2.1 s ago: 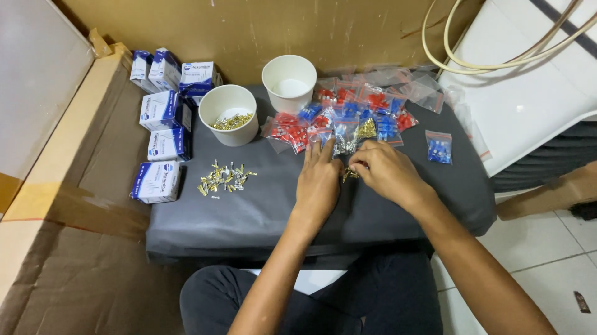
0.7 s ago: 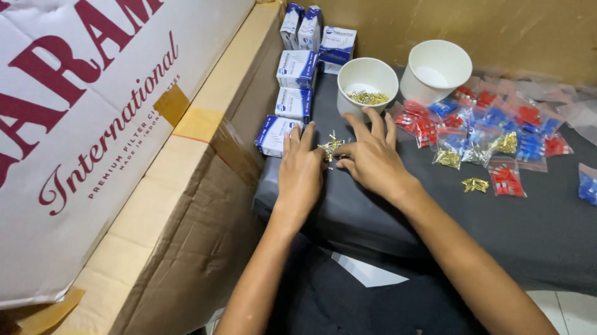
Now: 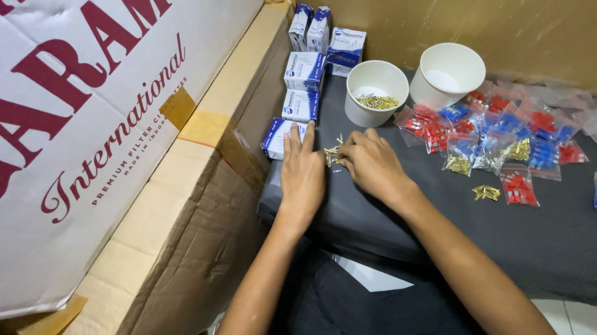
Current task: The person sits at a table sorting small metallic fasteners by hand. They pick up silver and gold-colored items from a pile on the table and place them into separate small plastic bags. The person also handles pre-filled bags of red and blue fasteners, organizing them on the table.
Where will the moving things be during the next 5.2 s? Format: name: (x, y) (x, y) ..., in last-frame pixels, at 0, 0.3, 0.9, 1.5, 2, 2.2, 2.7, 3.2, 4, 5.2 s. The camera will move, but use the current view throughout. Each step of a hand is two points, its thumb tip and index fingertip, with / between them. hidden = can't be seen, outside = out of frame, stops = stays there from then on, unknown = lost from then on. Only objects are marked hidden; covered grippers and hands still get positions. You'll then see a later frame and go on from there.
loose gold and silver fasteners: (333, 154) (342, 155) (344, 152) (348, 155) (349, 155) (350, 156) (359, 158) (346, 150) stops
left hand: (320, 161)/(320, 157) (333, 161)/(336, 157) (338, 162)/(340, 155) (337, 162)/(345, 156) (333, 158)/(339, 150) (332, 157)/(340, 151) (345, 163)/(349, 156) (404, 168)/(402, 164) (492, 185)/(491, 180) (340, 164)/(336, 152)
right hand: (346, 163)/(343, 160) (355, 160)/(353, 157) (357, 168)/(358, 169) (360, 156)/(364, 157) (362, 155)/(361, 156) (363, 156)/(362, 156) (376, 161)/(375, 160) (431, 175)/(431, 171) (512, 190)/(513, 185) (364, 162)/(360, 154)

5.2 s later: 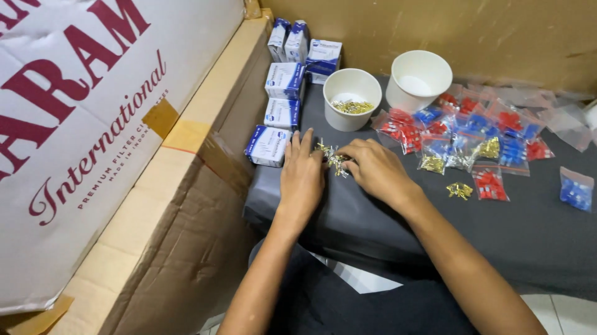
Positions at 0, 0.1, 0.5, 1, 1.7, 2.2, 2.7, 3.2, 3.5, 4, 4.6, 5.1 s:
loose gold and silver fasteners: (332, 158) (327, 157) (320, 162) (320, 162) (318, 163) (320, 162) (321, 160) (329, 163) (339, 165) (337, 158) stops
left hand: (324, 169)/(320, 157) (317, 166)/(315, 156) (311, 158)/(312, 154) (309, 159)/(310, 154) (304, 158)/(305, 151) (306, 160)/(311, 157) (309, 157)/(309, 150) (315, 159)/(317, 156) (323, 163)/(327, 162) (380, 171)/(376, 170) (453, 188)/(450, 186) (456, 191)/(455, 189)
right hand: (346, 166)/(343, 158) (336, 164)/(333, 157) (326, 157)/(324, 153) (327, 157)/(327, 158) (326, 158)/(324, 158) (329, 157)/(326, 157) (330, 159)/(327, 155) (339, 161)/(334, 157) (352, 166)/(346, 160) (401, 176)/(394, 170) (485, 191)/(477, 181) (483, 191)/(477, 187)

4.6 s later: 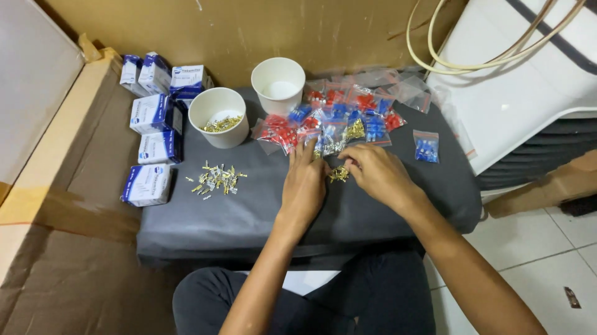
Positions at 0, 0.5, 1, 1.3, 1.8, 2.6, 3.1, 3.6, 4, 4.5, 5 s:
left hand: (328, 173)/(325, 172) (330, 175)/(329, 173) (278, 182)/(274, 174) (232, 194)/(224, 185) (215, 206)/(209, 194) (210, 198)/(216, 188) (219, 199)/(222, 195) (227, 199)/(223, 193) (221, 196)/(218, 193) (219, 196)/(211, 190) (222, 191)/(215, 189)
right hand: (350, 168)/(343, 161) (350, 168)/(346, 166) (294, 174)/(288, 168) (249, 188)/(245, 181) (230, 197)/(223, 191) (234, 190)/(231, 189) (238, 193)/(236, 192) (238, 192)/(237, 192) (234, 189)/(236, 190) (239, 192)/(242, 191) (237, 185)/(237, 185)

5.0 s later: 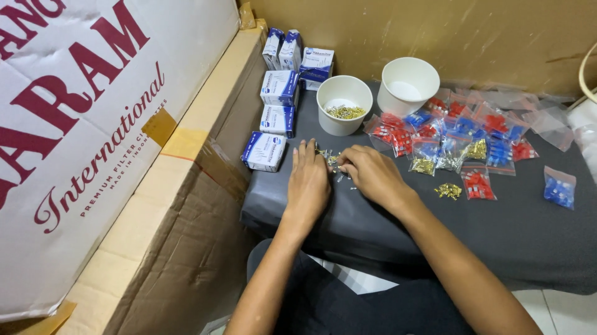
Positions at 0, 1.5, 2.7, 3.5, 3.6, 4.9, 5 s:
loose gold and silver fasteners: (332, 162) (331, 160) (319, 162) stops
left hand: (329, 169)/(321, 165) (432, 190)/(431, 178) (316, 180)/(317, 172) (318, 173)/(312, 171) (317, 172)/(312, 169) (382, 181)/(376, 177) (393, 181)/(388, 177)
right hand: (345, 168)/(345, 167) (468, 184)/(464, 181) (333, 174)/(332, 171) (331, 170)/(334, 170) (332, 170)/(334, 170) (402, 183)/(401, 179) (416, 186)/(416, 182)

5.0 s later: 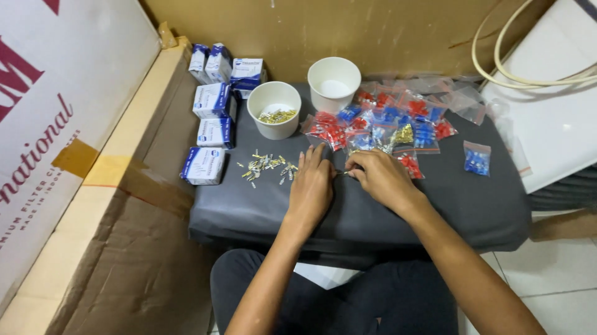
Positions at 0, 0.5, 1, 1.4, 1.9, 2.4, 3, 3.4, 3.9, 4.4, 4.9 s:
loose gold and silver fasteners: (267, 167) (267, 167) (267, 167) (267, 167) (267, 167) (267, 167) (267, 167) (267, 167) (278, 171) stops
left hand: (333, 176)/(328, 172) (382, 175)/(377, 175) (372, 176)/(369, 169) (369, 180)/(365, 171) (373, 180)/(371, 171) (372, 181)/(368, 170) (369, 180)/(364, 170) (348, 180)/(342, 167) (280, 184)/(273, 171) (265, 178)/(261, 169) (272, 172)/(272, 168)
right hand: (353, 176)/(353, 173) (397, 173)/(396, 170) (394, 175)/(390, 170) (389, 176)/(388, 174) (392, 176)/(391, 173) (391, 178)/(392, 177) (391, 174)/(395, 176) (362, 168)/(360, 166) (287, 174)/(285, 174) (288, 169)/(286, 164) (288, 170)/(289, 169)

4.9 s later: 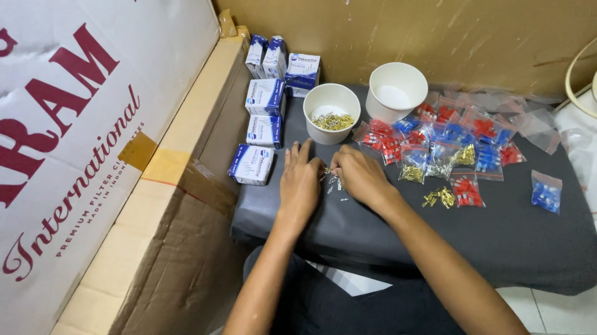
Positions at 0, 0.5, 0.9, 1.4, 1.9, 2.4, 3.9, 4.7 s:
small gold fastener: hidden (332, 173) (339, 176) (352, 172) (406, 175) (448, 192) hidden hidden
left hand: (320, 174)/(321, 168) (322, 178)/(326, 164) (338, 180)/(338, 174) (351, 175)/(351, 173) (405, 177)/(408, 177) (445, 195)/(445, 192) (392, 177)/(395, 167) (335, 182)/(337, 175)
right hand: (338, 173)/(338, 171) (342, 176)/(339, 175) (348, 180)/(343, 176) (357, 177)/(351, 171) (408, 180)/(407, 171) (452, 196)/(451, 189) (400, 180)/(394, 169) (347, 182)/(346, 181)

